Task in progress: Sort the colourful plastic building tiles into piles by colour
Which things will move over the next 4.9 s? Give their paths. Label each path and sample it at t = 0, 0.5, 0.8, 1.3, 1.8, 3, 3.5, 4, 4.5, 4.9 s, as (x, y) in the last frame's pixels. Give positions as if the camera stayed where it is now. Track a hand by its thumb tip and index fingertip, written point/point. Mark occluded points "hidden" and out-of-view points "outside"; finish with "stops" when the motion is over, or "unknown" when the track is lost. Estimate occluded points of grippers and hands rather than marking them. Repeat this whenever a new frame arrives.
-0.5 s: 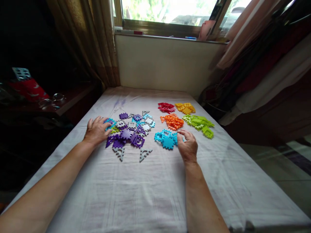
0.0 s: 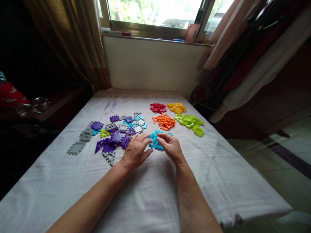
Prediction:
blue solid square tile: (96, 132) (96, 132) (95, 130) (95, 128) (95, 128) (166, 139) (170, 140) (168, 140) hidden hidden
purple solid square tile: (97, 126) (97, 126) (97, 126) (92, 122) (89, 122) stops
left hand: (151, 149)/(153, 143) (116, 143)/(115, 135) (98, 135)/(100, 133) (95, 132)/(95, 130) (98, 131)/(92, 130) (138, 154)/(139, 147) (130, 143)/(132, 138) (133, 143)/(130, 143) (128, 130)/(129, 133) (126, 129)/(127, 130)
right hand: (156, 137)/(156, 135) (169, 135)/(169, 133) (170, 135)/(169, 132) (170, 134)/(169, 131) (168, 134)/(167, 131) (172, 135)/(169, 135) (175, 136)/(173, 136) (172, 134)/(169, 134) (171, 134)/(168, 133) (168, 134)/(165, 133)

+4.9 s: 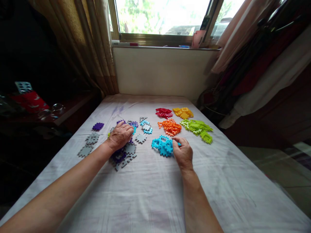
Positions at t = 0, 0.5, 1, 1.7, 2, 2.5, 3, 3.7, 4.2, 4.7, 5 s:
blue square tile: (134, 130) (158, 145) (174, 151) (174, 158) (174, 158) (174, 158) (174, 158) (174, 158) (174, 158) hidden hidden
blue lattice square tile: (148, 131) (148, 131) (148, 131) (148, 131) (148, 131) (150, 132) (158, 132) (164, 139) hidden hidden hidden
blue lattice square tile: (145, 124) (145, 124) (145, 124) (145, 124) (145, 124) (145, 124) (145, 124) (147, 124) (152, 128) (157, 139) hidden
grey solid square tile: (146, 127) (146, 127) (146, 127) (141, 132) hidden hidden hidden hidden hidden hidden (136, 138)
left hand: (132, 134)/(133, 135) (154, 154)/(156, 150) (145, 146)/(144, 144) (141, 135)/(139, 136) (144, 134)/(142, 133) (148, 136)/(146, 135) (155, 136)/(154, 135) (146, 127)/(148, 125) (152, 131)/(153, 129) (144, 131)/(143, 131) (134, 130)/(131, 129)
right hand: (174, 141)/(171, 139) (161, 145)/(159, 141) (172, 149)/(169, 146) (176, 142)/(172, 140) (177, 142)/(173, 139) (183, 139)/(179, 137) (182, 139)/(178, 137) (180, 139)/(176, 137) stops

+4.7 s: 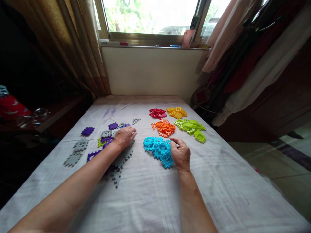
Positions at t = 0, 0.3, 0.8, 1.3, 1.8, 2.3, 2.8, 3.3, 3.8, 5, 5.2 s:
blue solid square tile: (124, 131) (125, 131) (127, 128) (148, 142) hidden hidden hidden hidden hidden hidden hidden
pile of blue tiles: (159, 150) (159, 150) (159, 150) (159, 150) (166, 149) (177, 164) (193, 156) (203, 151) (203, 151) (204, 156) (204, 156)
left hand: (136, 134)/(136, 134) (127, 133)/(123, 133) (125, 130)/(124, 132) (143, 138)/(143, 140) (134, 151)/(137, 146) (133, 152)/(136, 146) (133, 151)/(136, 146) (133, 151)/(136, 146) (133, 152)/(136, 147) (102, 141)/(104, 139) (102, 139)/(103, 139)
right hand: (172, 141)/(169, 139) (172, 141)/(168, 139) (172, 141)/(168, 139) (166, 142)/(162, 138) (143, 144)/(146, 141) (164, 150)/(164, 144) (163, 154)/(164, 152) (182, 149)/(181, 148) (187, 154)/(184, 151) (142, 133)/(139, 136) (145, 132)/(143, 134)

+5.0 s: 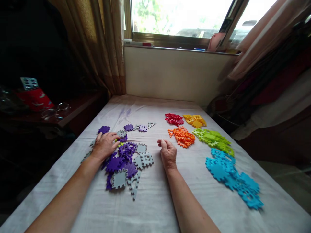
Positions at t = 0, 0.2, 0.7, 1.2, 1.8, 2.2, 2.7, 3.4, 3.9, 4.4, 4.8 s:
purple lattice square tile: (143, 129) (143, 129) (144, 125) (156, 115) (157, 114) (157, 114) hidden hidden hidden hidden hidden
purple lattice square tile: (123, 138) (123, 138) (123, 138) (123, 138) (143, 133) (146, 132) (157, 116) (157, 116) (157, 116) hidden hidden
purple solid square tile: (129, 127) (129, 127) (129, 127) (129, 127) (129, 127) (129, 127) (129, 127) (127, 125) (134, 121) (154, 116) (154, 116)
left hand: (118, 142)/(119, 140) (119, 140)/(119, 140) (141, 122)/(138, 126) (155, 118)/(152, 119) (144, 137)/(143, 131) (146, 135)/(146, 132) (156, 115)/(154, 114) (129, 130)/(129, 125) (135, 120)/(133, 120) (144, 116)/(143, 114) (111, 128)/(107, 125)
right hand: (162, 140)/(157, 142) (165, 139)/(161, 141) (169, 131)/(165, 133) (174, 130)/(172, 132) (173, 130)/(171, 131) (173, 130)/(170, 131) (172, 130)/(170, 131) stops

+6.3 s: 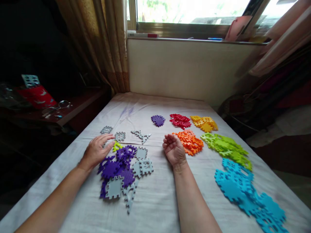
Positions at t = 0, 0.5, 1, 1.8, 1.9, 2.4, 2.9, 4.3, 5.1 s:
purple triangle tile: hidden (112, 169) (130, 145) (145, 131) (145, 131) (145, 131) (145, 131) hidden hidden
purple lattice square tile: hidden (119, 154) (119, 154) (119, 154) (120, 154) (142, 128) (150, 123) hidden hidden
purple open square tile: hidden hidden hidden hidden hidden (128, 153) (129, 153) (157, 123) hidden
purple triangle tile: hidden hidden hidden hidden hidden hidden (122, 159) (122, 159) (129, 146)
grey solid square tile: (115, 187) (115, 187) (115, 187) (115, 187) (116, 187) (113, 176) (93, 156) hidden hidden
left hand: (114, 143)/(115, 139) (103, 153)/(106, 147) (101, 153)/(105, 148) (115, 175)/(119, 160) (118, 192)/(124, 166) (116, 181)/(120, 168) (98, 155)/(99, 153) (97, 152)/(99, 147) (98, 153)/(101, 147)
right hand: (170, 135)/(170, 136) (126, 167)/(124, 152) (145, 138)/(146, 137) (143, 143)/(141, 138) (131, 153)/(129, 144) (145, 131)/(146, 126) (134, 150)/(132, 147) (162, 129)/(161, 123) (133, 153)/(130, 144)

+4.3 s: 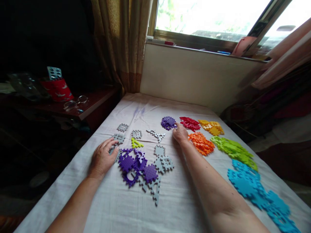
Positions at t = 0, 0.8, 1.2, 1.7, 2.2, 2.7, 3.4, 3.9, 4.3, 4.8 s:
purple triangle tile: (139, 155) (149, 143) (176, 126) (177, 128) (177, 128) hidden hidden hidden hidden hidden
purple textured square tile: (151, 173) (151, 173) (151, 173) (151, 173) (151, 167) (170, 132) (173, 128) (173, 128) hidden hidden
purple solid square tile: (140, 164) (140, 164) (140, 164) (140, 164) (140, 164) (140, 164) (140, 163) (151, 149) (174, 123) (171, 125)
left hand: (117, 147)/(118, 142) (117, 148)/(118, 142) (117, 147)/(118, 142) (126, 152)/(126, 147) (130, 155)/(131, 152) (127, 153)/(128, 150) (126, 154)/(128, 152) (127, 154)/(128, 151) (125, 152)/(127, 150) (122, 151)/(126, 149)
right hand: (175, 130)/(173, 124) (151, 150)/(148, 141) (175, 129)/(175, 125) (162, 148)/(160, 143) (149, 176)/(146, 164) (167, 135)/(168, 133) (144, 165)/(144, 158) (155, 147)/(155, 146) (179, 125)/(178, 123) (145, 154)/(145, 150)

